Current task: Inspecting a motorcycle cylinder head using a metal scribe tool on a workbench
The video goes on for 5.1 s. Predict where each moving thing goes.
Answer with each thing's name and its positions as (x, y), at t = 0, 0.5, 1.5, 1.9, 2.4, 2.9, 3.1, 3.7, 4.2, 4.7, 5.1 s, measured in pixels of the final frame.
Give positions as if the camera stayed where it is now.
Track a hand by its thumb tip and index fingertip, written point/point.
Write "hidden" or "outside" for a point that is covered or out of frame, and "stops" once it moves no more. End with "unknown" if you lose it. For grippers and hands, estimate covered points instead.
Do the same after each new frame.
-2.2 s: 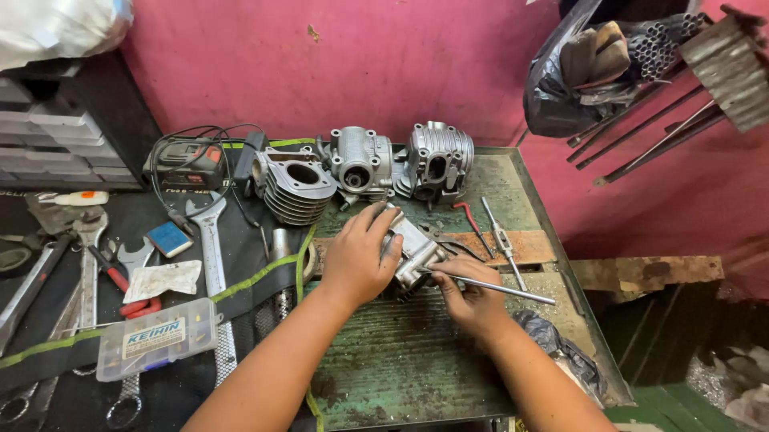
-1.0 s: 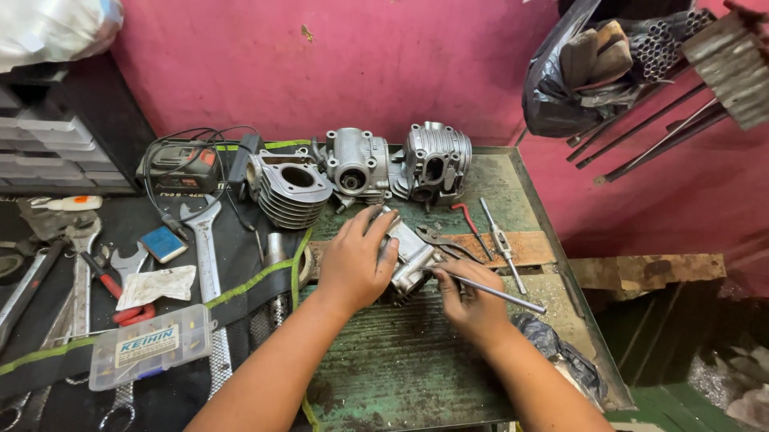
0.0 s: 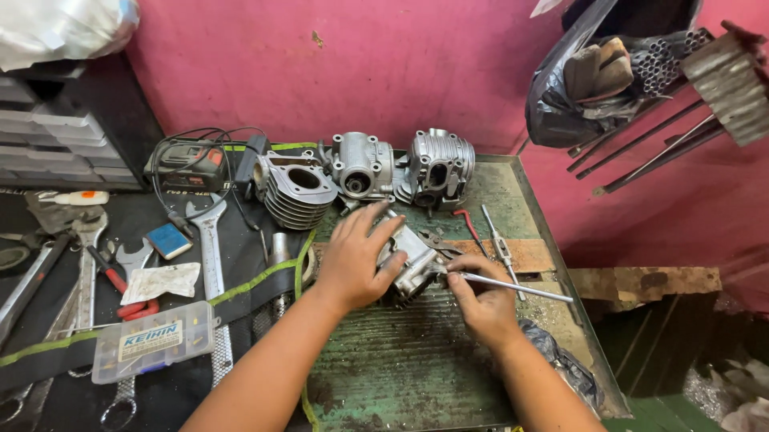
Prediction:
long metal scribe: (505, 284) (481, 312) (479, 326) (481, 329) (476, 331) (476, 327) (482, 321) (476, 339) (473, 330) (487, 334) (480, 304)
left hand: (404, 255)/(401, 219) (405, 308)/(416, 241) (403, 293)/(416, 234) stops
right hand: (453, 272)/(449, 268) (435, 293)/(433, 288) (435, 302)/(433, 298) (439, 301)/(434, 296) (442, 305)/(433, 296) (435, 301)/(430, 294) (440, 303)/(437, 301) (443, 312)/(438, 302) (443, 309)/(439, 305) (449, 309)/(445, 303) (431, 292)/(425, 287)

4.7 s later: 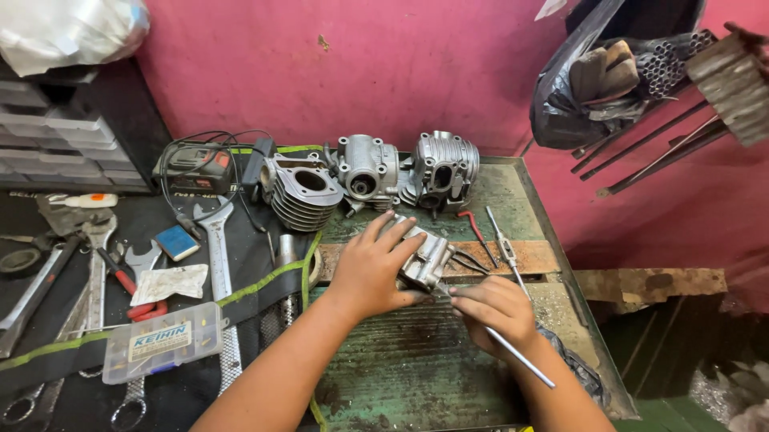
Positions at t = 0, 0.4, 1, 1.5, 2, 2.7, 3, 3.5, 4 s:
long metal scribe: (495, 335) (488, 305) (497, 295) (496, 303) (500, 301) (471, 298) (503, 302) (490, 269) (487, 258)
left hand: (417, 298)/(422, 236) (413, 295)/(421, 237) (418, 295)/(423, 236) (422, 299)/(424, 233) (417, 290)/(408, 225) (412, 289)/(410, 226) (416, 299)/(416, 227) (430, 283)/(402, 221) (442, 288)/(401, 223)
right hand: (457, 310)/(452, 304) (439, 293)/(432, 288) (452, 276)/(446, 276) (450, 282)/(444, 278) (454, 284)/(447, 278) (431, 275)/(427, 271) (453, 277)/(443, 273) (480, 250)/(468, 250) (462, 244)/(468, 253)

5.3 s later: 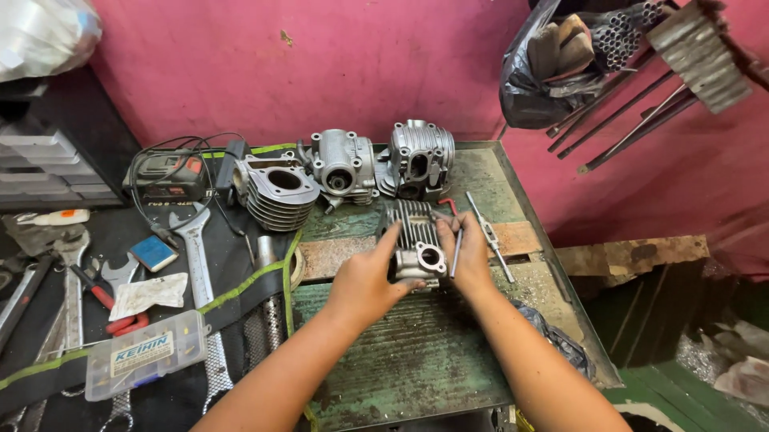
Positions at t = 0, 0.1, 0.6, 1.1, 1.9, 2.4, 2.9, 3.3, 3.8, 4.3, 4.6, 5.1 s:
long metal scribe: (458, 246) (457, 247) (454, 277) (466, 261) (479, 272) (467, 274) (471, 270) (470, 272) (459, 287) (473, 291) (458, 293) (467, 286)
left hand: (417, 285)/(399, 224) (416, 283)/(400, 228) (413, 260)/(385, 230) (412, 249)/(390, 219) (401, 238)/(376, 221) (405, 236)/(378, 220) (403, 237)/(377, 220) (401, 238)/(378, 221) (401, 238)/(379, 220) (410, 244)/(391, 224) stops
right hand: (435, 221)/(447, 230) (435, 220)/(444, 231) (435, 249)/(436, 252) (457, 231)/(441, 235) (454, 248)/(451, 245) (439, 248)/(435, 245) (440, 244)/(434, 241) (439, 247)/(436, 245) (427, 258)/(425, 254) (445, 255)/(443, 253) (432, 259)/(425, 257) (445, 249)/(439, 251)

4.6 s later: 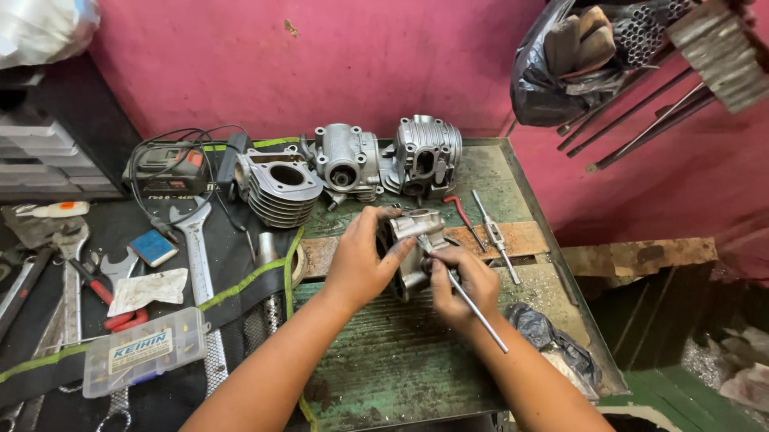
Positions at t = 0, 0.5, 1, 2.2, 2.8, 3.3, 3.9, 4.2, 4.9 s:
silver finned cylinder head: (411, 251) (413, 250) (412, 249) (413, 260) (409, 259) (405, 262) (404, 265) (403, 269) (399, 272)
long metal scribe: (464, 295) (473, 288) (471, 290) (498, 276) (490, 281) (488, 278) (494, 287) (492, 276) (486, 287)
right hand: (437, 260)/(431, 257) (451, 250)/(445, 252) (442, 254)/(436, 256) (456, 260)/(455, 260) (447, 266)/(445, 266) (440, 269)/(441, 272) (440, 271)/(440, 268) (437, 273)/(436, 271) (430, 286)/(429, 284)

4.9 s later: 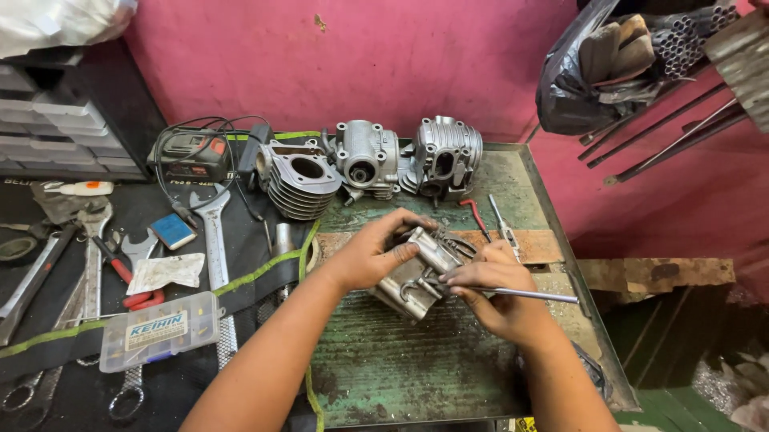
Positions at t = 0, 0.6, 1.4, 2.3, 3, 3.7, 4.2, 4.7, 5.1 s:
long metal scribe: (506, 292) (509, 302) (511, 299) (520, 285) (518, 277) (520, 299) (519, 297) (508, 311) (508, 313)
right hand: (448, 287)/(447, 285) (448, 293)/(447, 290) (453, 282)/(447, 282) (458, 262)/(457, 268) (462, 271)/(458, 279) (465, 280)/(461, 280) (461, 281)/(454, 282) (455, 284)/(452, 285) (453, 280)/(450, 281)

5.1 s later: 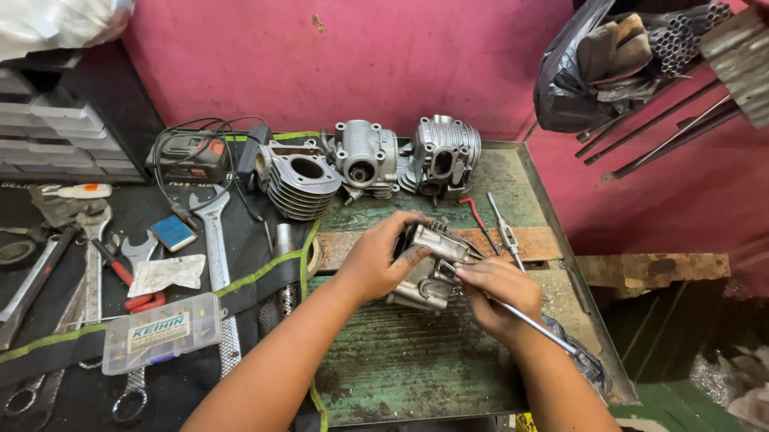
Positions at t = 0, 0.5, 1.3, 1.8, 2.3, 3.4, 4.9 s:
silver finned cylinder head: (429, 265) (429, 264) (429, 264) (429, 264) (428, 267) (430, 265) (423, 243)
long metal scribe: (509, 310) (506, 312) (510, 306) (515, 291) (515, 286) (530, 263) (467, 276)
left hand: (430, 247)/(428, 221) (430, 244)/(427, 220) (431, 247)/(426, 220) (428, 245)/(424, 220) (427, 251)/(425, 223) (427, 249)/(423, 222) (430, 237)/(400, 215)
right hand: (455, 277)/(452, 279) (457, 280)/(450, 281) (455, 276)/(452, 274) (456, 274)/(448, 274) (455, 278)/(450, 279) (490, 265)/(482, 260) (423, 293)/(463, 269)

